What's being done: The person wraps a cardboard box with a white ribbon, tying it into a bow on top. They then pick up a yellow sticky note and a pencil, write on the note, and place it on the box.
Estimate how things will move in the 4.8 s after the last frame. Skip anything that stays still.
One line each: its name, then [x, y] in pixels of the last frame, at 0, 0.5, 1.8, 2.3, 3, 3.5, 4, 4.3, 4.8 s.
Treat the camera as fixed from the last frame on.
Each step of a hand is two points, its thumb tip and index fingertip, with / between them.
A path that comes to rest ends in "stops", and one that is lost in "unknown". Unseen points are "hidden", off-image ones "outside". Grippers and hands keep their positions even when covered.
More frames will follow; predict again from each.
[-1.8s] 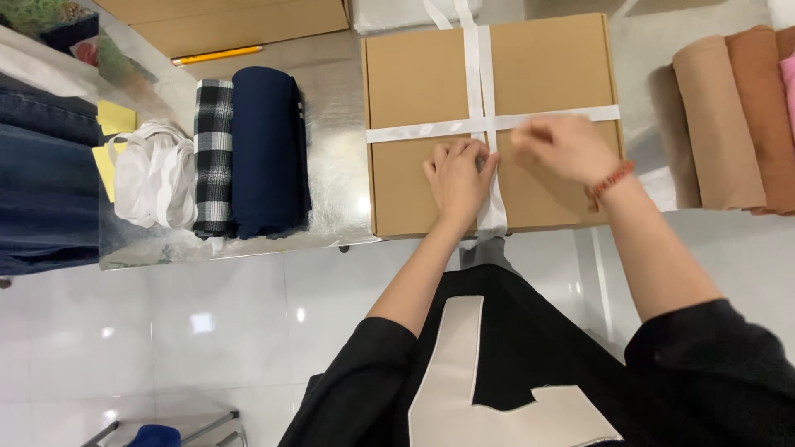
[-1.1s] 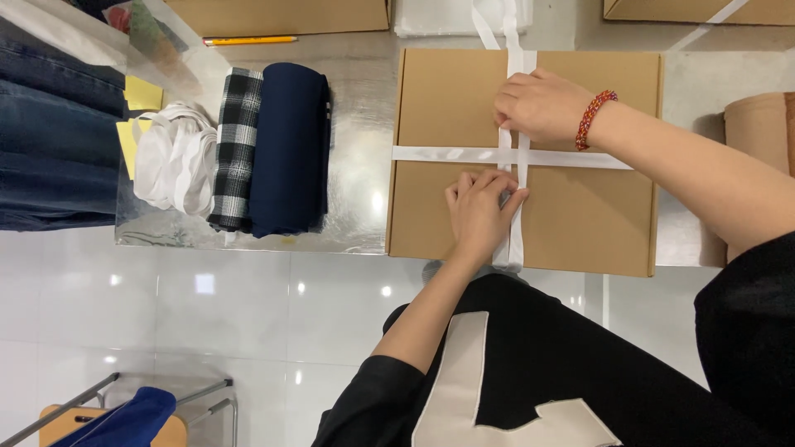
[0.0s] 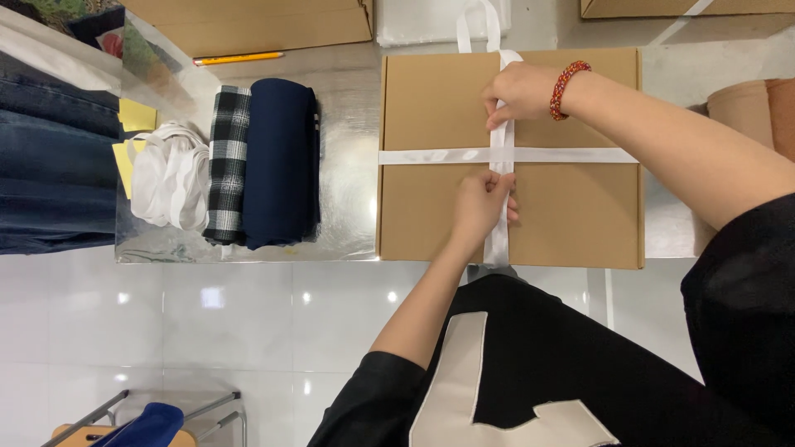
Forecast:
white ribbon: [502, 155] [498, 152] [506, 179] [506, 183] [503, 176] [508, 177] [505, 180] [507, 181] [494, 174]
left hand: [511, 176]/[511, 193] [486, 165]/[484, 180] [465, 190]/[496, 179] [468, 184]/[503, 177] [451, 187]/[498, 172] [454, 186]/[499, 171] [463, 189]/[500, 182] [465, 188]/[499, 180] [475, 187]/[471, 163]
right hand: [489, 129]/[502, 123] [530, 130]/[555, 129] [558, 209]/[572, 199] [568, 243]/[568, 260] [722, 219]/[726, 223] [636, 225]/[641, 216] [576, 224]/[579, 213] [574, 226]/[571, 247] [608, 142]/[589, 153]

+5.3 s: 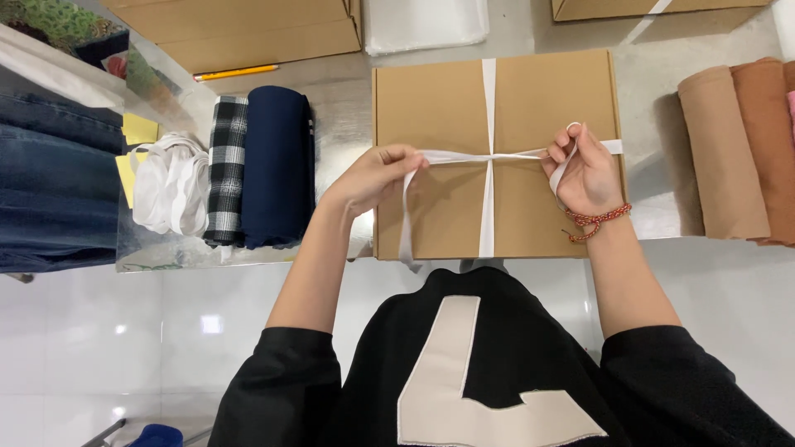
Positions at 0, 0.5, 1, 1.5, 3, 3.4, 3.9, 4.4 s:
white ribbon: [491, 156] [494, 161] [485, 175] [484, 175] [487, 170] [491, 178] stops
left hand: [424, 157]/[427, 162] [490, 130]/[492, 137] [481, 157]/[488, 163] [487, 165]/[501, 155] [499, 163]/[501, 150] [497, 176]/[506, 170] [482, 173]/[505, 160] [482, 171]/[505, 160]
right hand: [585, 125]/[571, 132] [530, 130]/[524, 147] [496, 170]/[486, 167] [497, 170]/[481, 159] [498, 179]/[501, 147] [510, 175]/[504, 155] [525, 151]/[511, 142] [512, 157]/[504, 157]

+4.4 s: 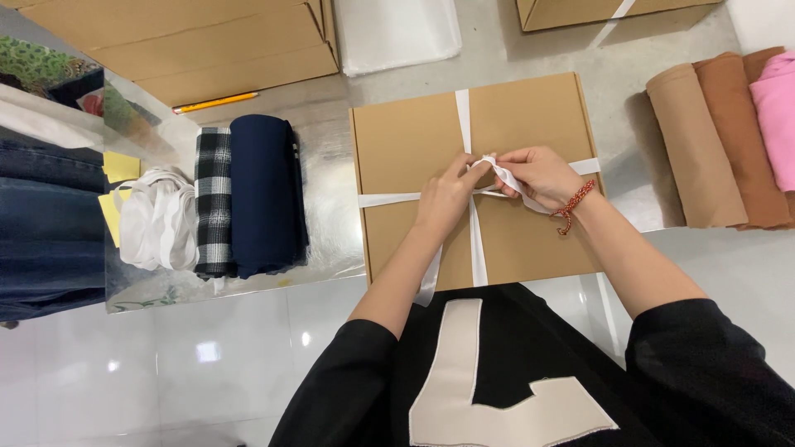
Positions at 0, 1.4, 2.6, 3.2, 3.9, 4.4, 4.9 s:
white ribbon: [479, 189] [469, 184] [469, 183] [471, 180] [481, 175] [478, 163] [477, 183]
left hand: [468, 181]/[488, 169] [530, 226]/[526, 230] [458, 137]/[448, 104] [428, 261]/[436, 255] [498, 185]/[477, 174] [481, 172]/[476, 172] [480, 171]/[476, 170]
right hand: [495, 164]/[488, 165] [445, 119]/[443, 125] [502, 197]/[502, 200] [509, 208]/[504, 198] [495, 99]/[488, 99] [532, 134]/[534, 128] [530, 275]/[527, 269]

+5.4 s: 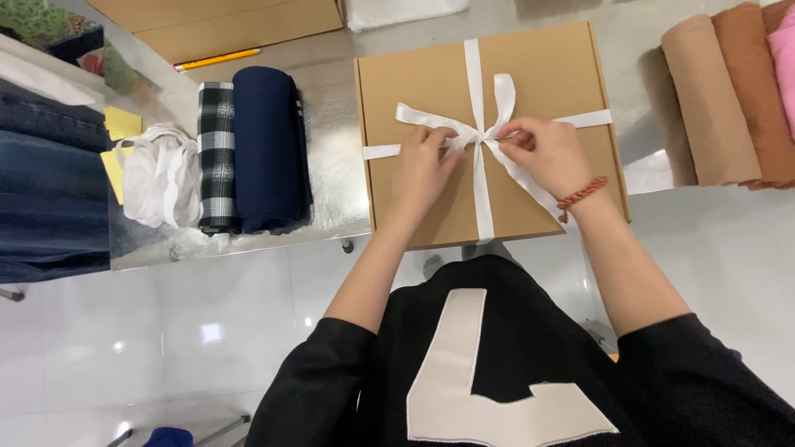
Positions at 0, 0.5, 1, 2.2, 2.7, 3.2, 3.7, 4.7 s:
yellow sticky note: [113, 173] [113, 173] [113, 173] [94, 167] [121, 171] [113, 170] [70, 143] [531, 51]
yellow pencil: [217, 58] [217, 58] [217, 58] [190, 70] [116, 128] [125, 173] [116, 89] outside
left hand: [461, 151]/[454, 134] [452, 179]/[458, 173] [342, 172]/[347, 171] [85, 194]/[78, 189] [110, 186]/[99, 188] [100, 189]/[86, 187] [44, 154]/[32, 142] [478, 54]/[492, 34]
right hand: [502, 153]/[501, 140] [480, 144]/[481, 137] [434, 104]/[428, 97] [208, 69]/[204, 63] [128, 133]/[123, 131] [129, 169]/[127, 167] [117, 110]/[107, 102] [572, 9]/[578, 4]

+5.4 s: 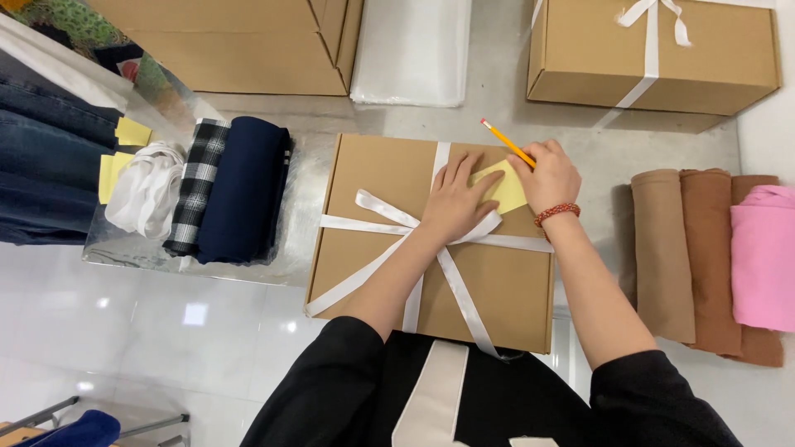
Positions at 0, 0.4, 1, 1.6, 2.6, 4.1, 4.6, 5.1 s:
yellow sticky note: [503, 186] [505, 181] [491, 182] [486, 187] stops
yellow pencil: [511, 145] [519, 120] [550, 145] [534, 136] [525, 134] [534, 132] stops
left hand: [495, 204]/[501, 173] [495, 199]/[503, 173] [477, 199]/[484, 173] [476, 200]/[481, 178] [472, 200]/[479, 183] stops
right hand: [511, 158]/[522, 158] [519, 141]/[535, 138] [546, 122]/[498, 136] [470, 139]/[482, 149] [481, 147]/[489, 160] [490, 144]/[497, 159] [493, 142]/[499, 158] [497, 141]/[502, 157]

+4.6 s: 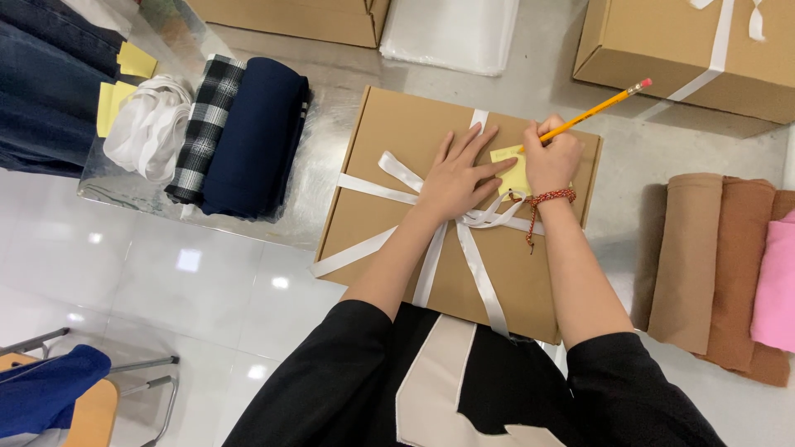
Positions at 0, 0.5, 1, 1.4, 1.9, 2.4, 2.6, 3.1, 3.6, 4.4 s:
yellow pencil: [584, 115] [588, 116] [595, 109] [598, 111] [598, 111] [602, 111] [605, 112] [609, 114] [612, 112] [570, 116]
right hand: [532, 123]/[537, 141] [537, 122]/[540, 141] [541, 120]/[544, 138] [545, 119]/[546, 137] [546, 121]/[548, 137] [552, 118]/[555, 135] [553, 118]/[556, 135] [560, 121]/[559, 136] [563, 119]/[563, 135] [512, 131]/[519, 149]

